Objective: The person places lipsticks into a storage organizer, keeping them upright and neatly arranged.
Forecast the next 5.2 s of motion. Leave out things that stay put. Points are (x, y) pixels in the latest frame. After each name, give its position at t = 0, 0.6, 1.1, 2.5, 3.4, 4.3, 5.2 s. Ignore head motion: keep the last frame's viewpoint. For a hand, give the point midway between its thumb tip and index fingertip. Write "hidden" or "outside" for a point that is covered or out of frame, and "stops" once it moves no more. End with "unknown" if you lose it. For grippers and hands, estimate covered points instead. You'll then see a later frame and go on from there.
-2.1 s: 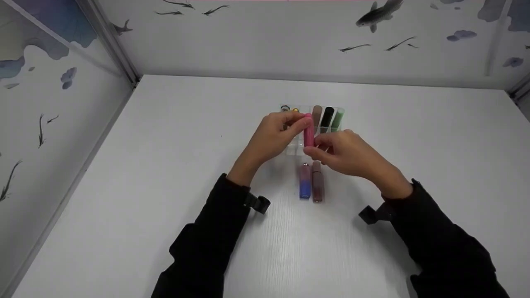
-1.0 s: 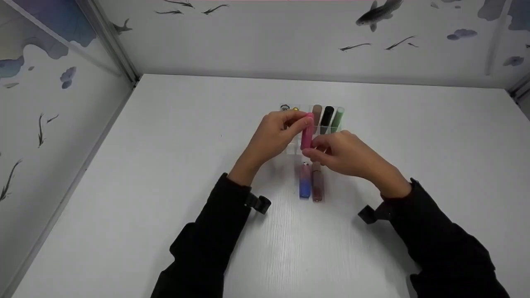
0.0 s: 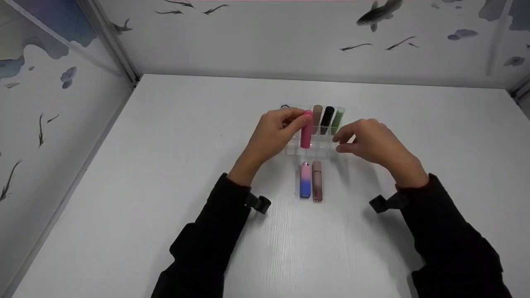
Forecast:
hot pink lipstick: (306, 129) (306, 129) (300, 121) (305, 119) stops
left hand: (314, 120) (313, 120) (305, 114) (310, 113) (304, 110) (287, 129) (290, 146)

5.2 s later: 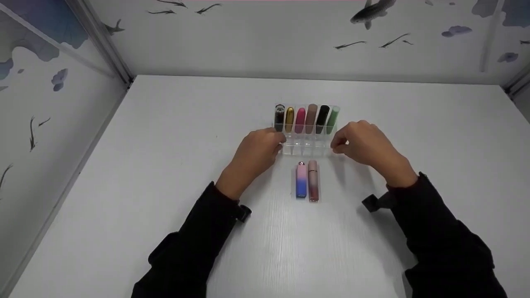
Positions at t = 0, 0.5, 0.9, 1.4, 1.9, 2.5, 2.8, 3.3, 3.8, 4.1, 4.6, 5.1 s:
dusty pink lip gloss tube: (313, 181) (313, 181) (313, 181) (313, 181) (313, 181) (314, 181) (313, 181) (323, 181) (326, 181) (328, 182) (326, 181) (320, 175)
right hand: (338, 151) (338, 151) (338, 151) (337, 151) (337, 151) (320, 167) (320, 170) (323, 171) (332, 171) (333, 172) (333, 171) (328, 168)

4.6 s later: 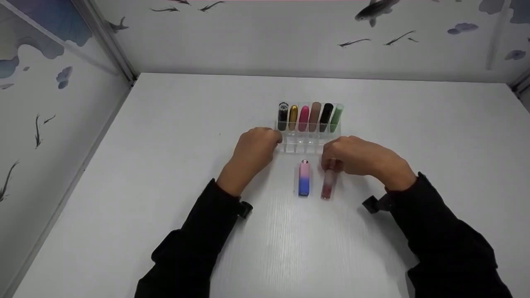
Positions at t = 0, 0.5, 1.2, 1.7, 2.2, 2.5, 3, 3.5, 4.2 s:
dusty pink lip gloss tube: (330, 180) (323, 174) (311, 149) (309, 132) (302, 126) (302, 126) (301, 128) (302, 130) (307, 132)
left hand: (280, 144) (281, 143) (286, 140) (304, 139) (294, 132) (292, 134) (291, 136) (292, 143) (299, 155)
right hand: (336, 170) (331, 167) (325, 145) (326, 135) (325, 130) (325, 130) (322, 131) (320, 130) (319, 127)

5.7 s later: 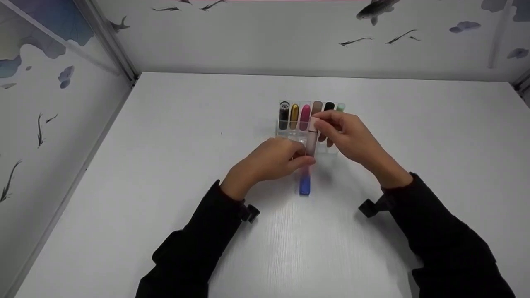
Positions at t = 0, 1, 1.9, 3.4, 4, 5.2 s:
dusty pink lip gloss tube: (312, 138) (313, 139) (329, 117) (336, 124) stops
left hand: (311, 166) (313, 165) (289, 141) (284, 143) stops
right hand: (315, 125) (315, 125) (335, 105) (342, 116) (343, 119) (341, 132)

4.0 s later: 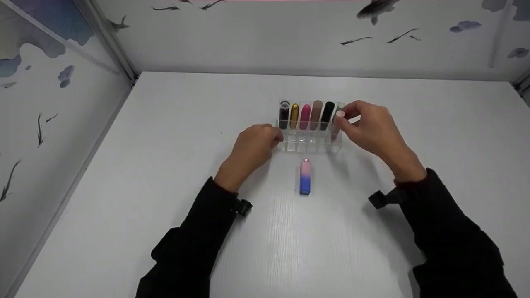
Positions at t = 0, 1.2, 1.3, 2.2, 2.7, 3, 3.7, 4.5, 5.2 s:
left hand: (284, 142) (284, 142) (284, 142) (284, 142) (283, 143) (284, 143) (294, 143) (312, 170) (308, 170)
right hand: (343, 119) (341, 132) (341, 133) (341, 147) stops

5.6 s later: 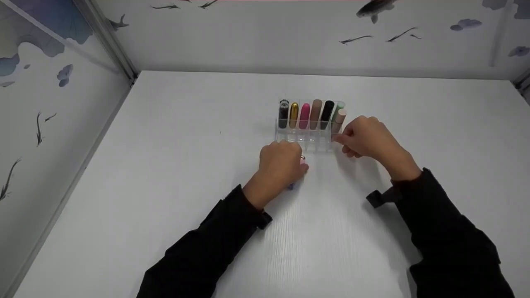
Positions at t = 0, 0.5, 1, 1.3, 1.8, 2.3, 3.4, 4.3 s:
pink and blue gradient lipstick: (297, 173) (298, 163) (304, 149) (308, 137) (308, 126) (307, 122) (304, 124) (303, 129)
left hand: (304, 166) (302, 160) (310, 143) (309, 131) (305, 120) (303, 116) (304, 117) (308, 119)
right hand: (341, 147) (341, 147) (341, 147) (340, 146) (341, 125) (321, 134) (314, 148) (308, 155)

